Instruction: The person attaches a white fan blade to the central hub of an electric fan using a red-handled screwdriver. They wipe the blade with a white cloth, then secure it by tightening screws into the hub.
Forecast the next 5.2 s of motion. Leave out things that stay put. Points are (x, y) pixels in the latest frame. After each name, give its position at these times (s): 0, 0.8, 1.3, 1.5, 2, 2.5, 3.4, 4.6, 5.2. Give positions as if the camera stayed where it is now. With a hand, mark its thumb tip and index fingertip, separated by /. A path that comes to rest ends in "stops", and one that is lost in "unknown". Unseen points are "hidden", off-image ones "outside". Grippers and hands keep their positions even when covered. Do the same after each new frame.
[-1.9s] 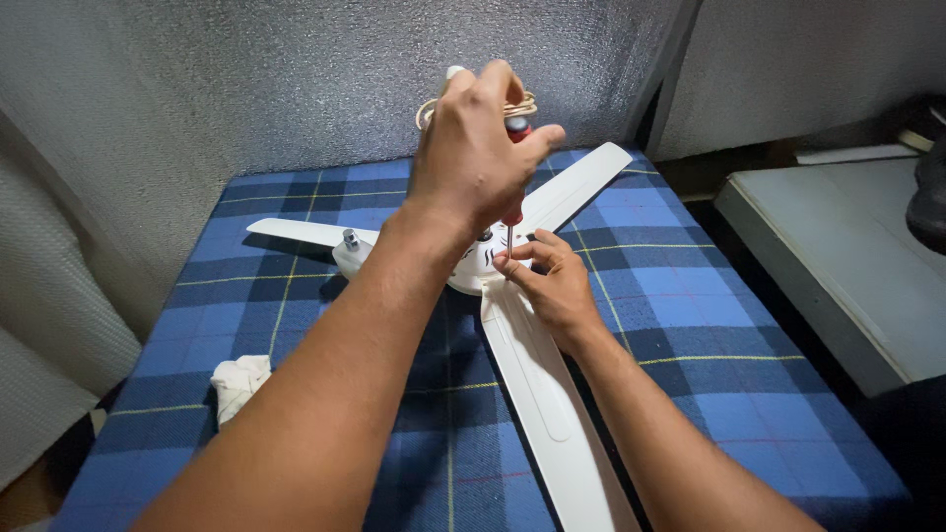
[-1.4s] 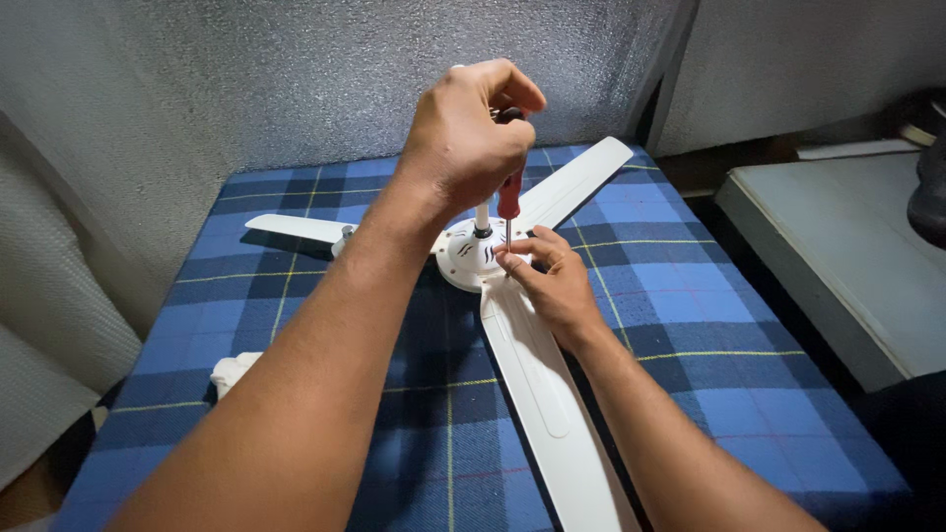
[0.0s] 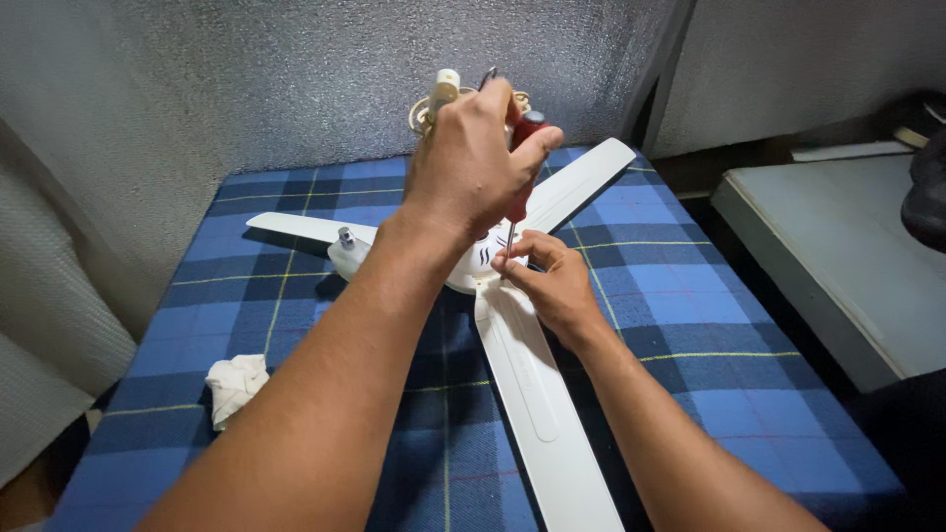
red-handled screwdriver: (520, 185) (519, 192) (478, 192) (393, 258) (413, 315) (386, 286) (387, 223) (404, 181) (433, 164)
small metal screw: hidden hidden hidden hidden hidden (487, 285) (499, 267) (501, 257) (533, 233)
left hand: (550, 134)/(513, 130) (544, 129)/(520, 135) (418, 113)/(425, 141) (346, 211)/(384, 229) (396, 290)/(419, 291) (303, 242)/(360, 256) (292, 161)/(319, 186) (335, 86)/(340, 128) (352, 99)/(378, 110)
right hand: (497, 264)/(500, 264) (495, 272)/(499, 273) (561, 264)/(554, 258) (526, 289)/(518, 279) (438, 323)/(428, 308) (496, 286)/(491, 282) (509, 264)/(498, 269) (508, 262)/(505, 257) (544, 233)/(536, 232)

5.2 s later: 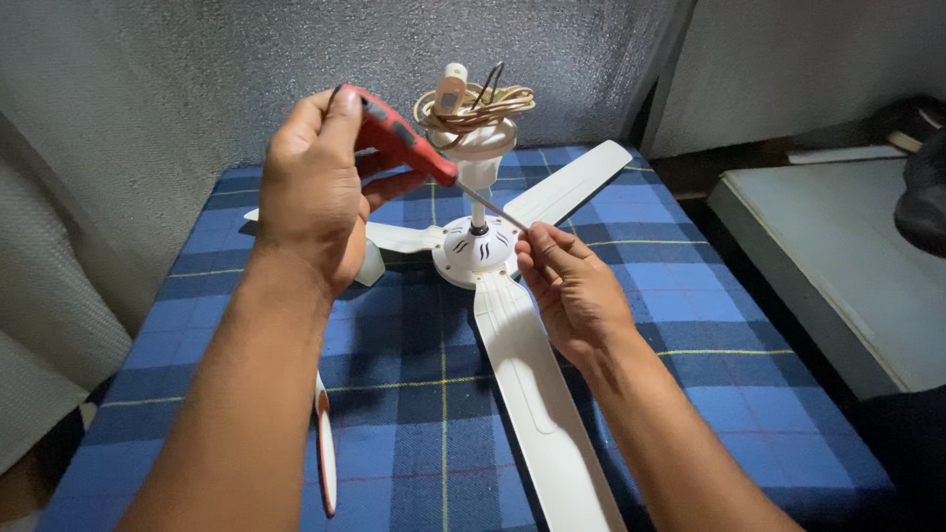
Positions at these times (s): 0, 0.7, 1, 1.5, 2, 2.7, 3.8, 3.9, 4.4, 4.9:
red-handled screwdriver: (429, 160) (418, 170) (438, 185) (465, 191) (476, 193) stops
small metal screw: (528, 231) (496, 262) (482, 276) (484, 279) (473, 284) stops
left hand: (346, 92)/(372, 103) (379, 79)/(364, 96) (421, 100)/(411, 111) (470, 124)/(448, 116) (501, 131)/(483, 119) (502, 139)/(490, 129) (500, 127)/(476, 111) (492, 132)/(473, 109) (494, 126)/(477, 113) (475, 125)/(495, 112)
right hand: (538, 231)/(531, 229) (499, 264)/(484, 252) (489, 288)/(478, 270) (498, 288)/(485, 272) (502, 286)/(472, 259) (489, 287)/(471, 266) (474, 267)/(468, 257) (472, 265)/(469, 256) (474, 268)/(470, 258) (470, 214)/(455, 205)

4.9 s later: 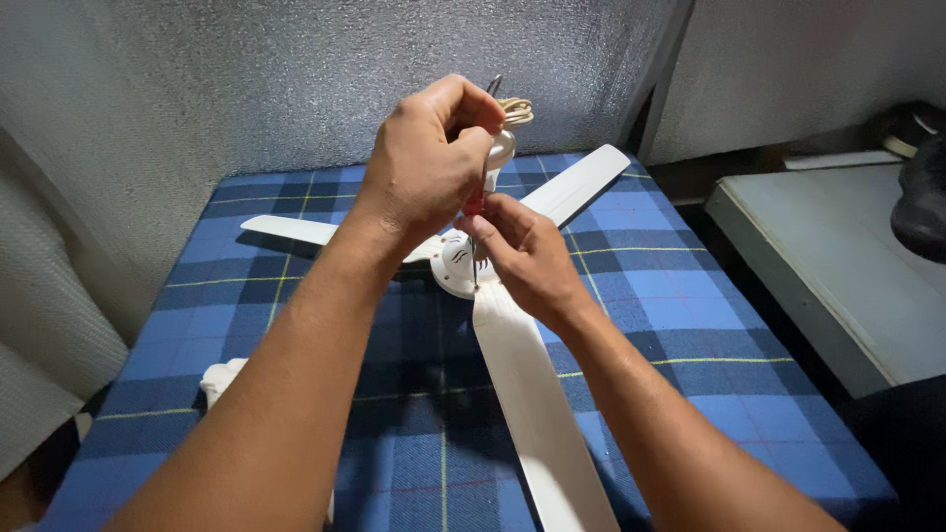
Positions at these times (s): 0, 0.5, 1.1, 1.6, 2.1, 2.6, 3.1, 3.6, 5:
left hand: (477, 131)/(496, 117) (510, 140)/(480, 118) (508, 132)/(471, 123) (500, 138)/(488, 116) (504, 143)/(480, 127) (504, 138)/(457, 113) (483, 138)/(453, 119) (497, 133)/(473, 132) (496, 140)/(465, 127)
right hand: (472, 218)/(457, 209) (463, 228)/(473, 220) (466, 228)/(470, 215) (474, 226)/(466, 219) (466, 229)/(467, 208) (462, 233)/(466, 216) (520, 232)/(538, 242) (515, 283)/(518, 310) (512, 292)/(511, 302)

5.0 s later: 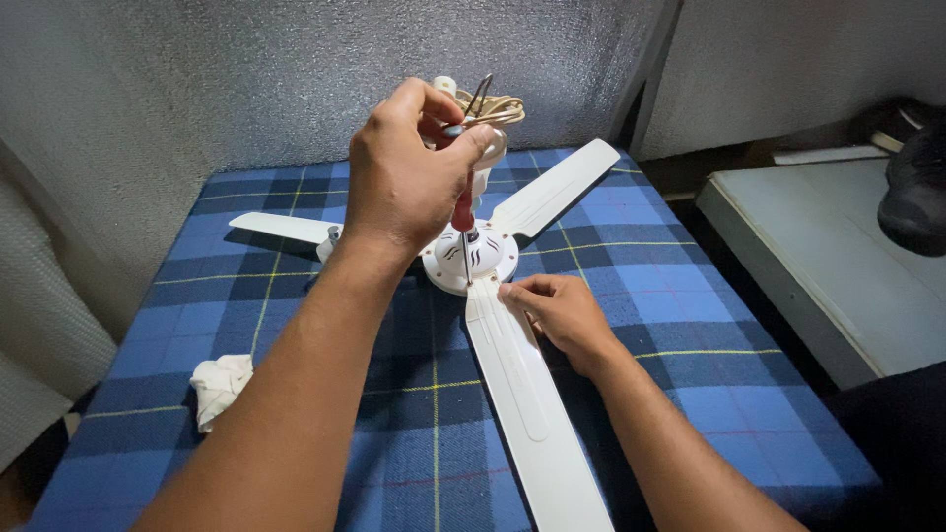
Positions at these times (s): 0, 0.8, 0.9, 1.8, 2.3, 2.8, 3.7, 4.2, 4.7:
left hand: (484, 135)/(453, 122) (486, 127)/(461, 119) (475, 130)/(456, 123) (463, 133)/(455, 122) (462, 140)/(462, 134) (456, 143)/(447, 110) (473, 136)/(456, 121) (484, 137)/(477, 122) (467, 143)/(479, 127)

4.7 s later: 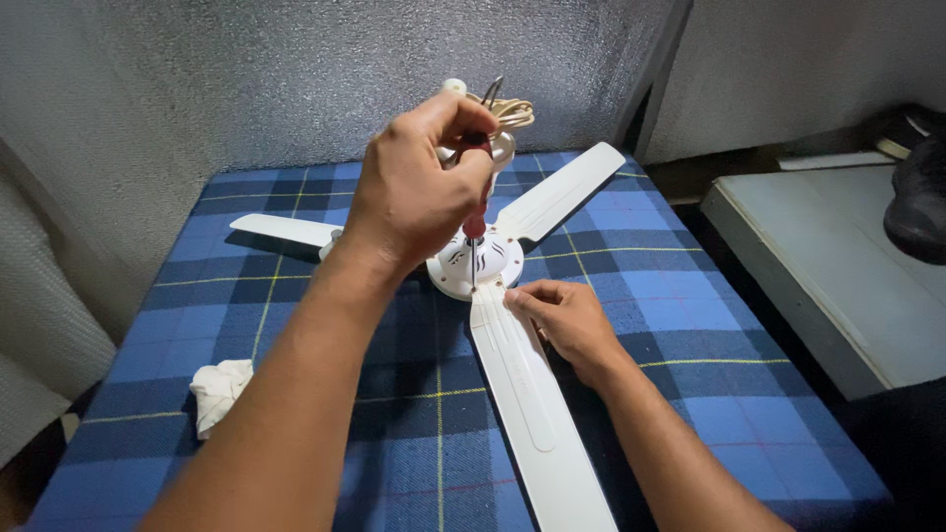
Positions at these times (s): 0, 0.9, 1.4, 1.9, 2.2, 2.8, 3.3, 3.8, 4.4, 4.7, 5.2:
red-handled screwdriver: (476, 216) (473, 216) (474, 207) (473, 208) (478, 198) (483, 188) (475, 189) (473, 195) (474, 195) (474, 196) (473, 188)
left hand: (476, 150)/(488, 134) (497, 153)/(478, 136) (479, 154)/(475, 140) (480, 153)/(476, 127) (493, 162)/(492, 143) (483, 155)/(499, 133) (491, 149)/(481, 120) (478, 139)/(477, 121) (488, 148)/(485, 132) (501, 151)/(487, 136) (498, 153)/(486, 135)

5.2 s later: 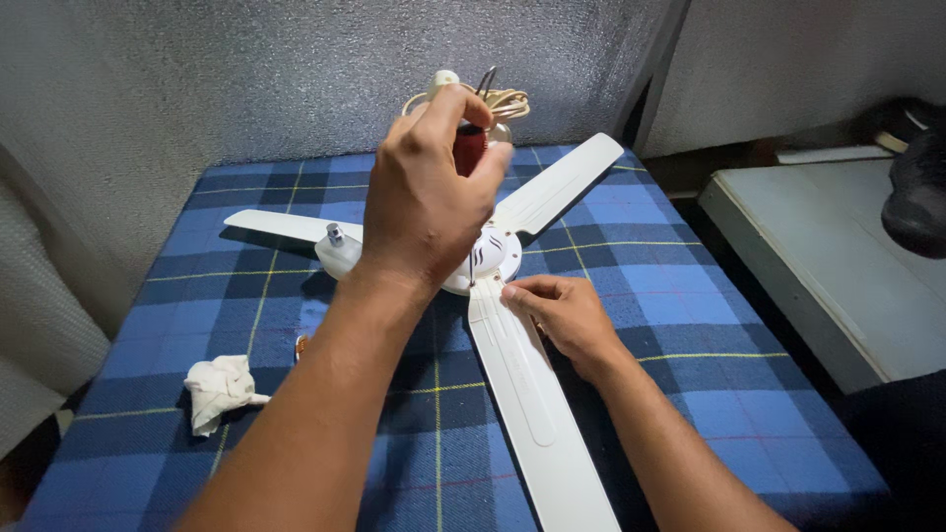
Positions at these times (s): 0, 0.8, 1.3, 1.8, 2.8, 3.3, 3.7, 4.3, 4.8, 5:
red-handled screwdriver: (470, 180) (478, 175) (474, 178) (462, 187) (465, 189) (472, 173) (471, 176) (472, 180) (473, 199) (473, 200)
left hand: (495, 145)/(483, 126) (498, 146)/(494, 122) (486, 140)/(494, 125) (459, 133)/(466, 115) (492, 139)/(466, 113) (504, 149)/(476, 121) (489, 138)/(489, 123) (492, 135)/(483, 122) (476, 139)/(485, 117) (472, 147)/(484, 132)

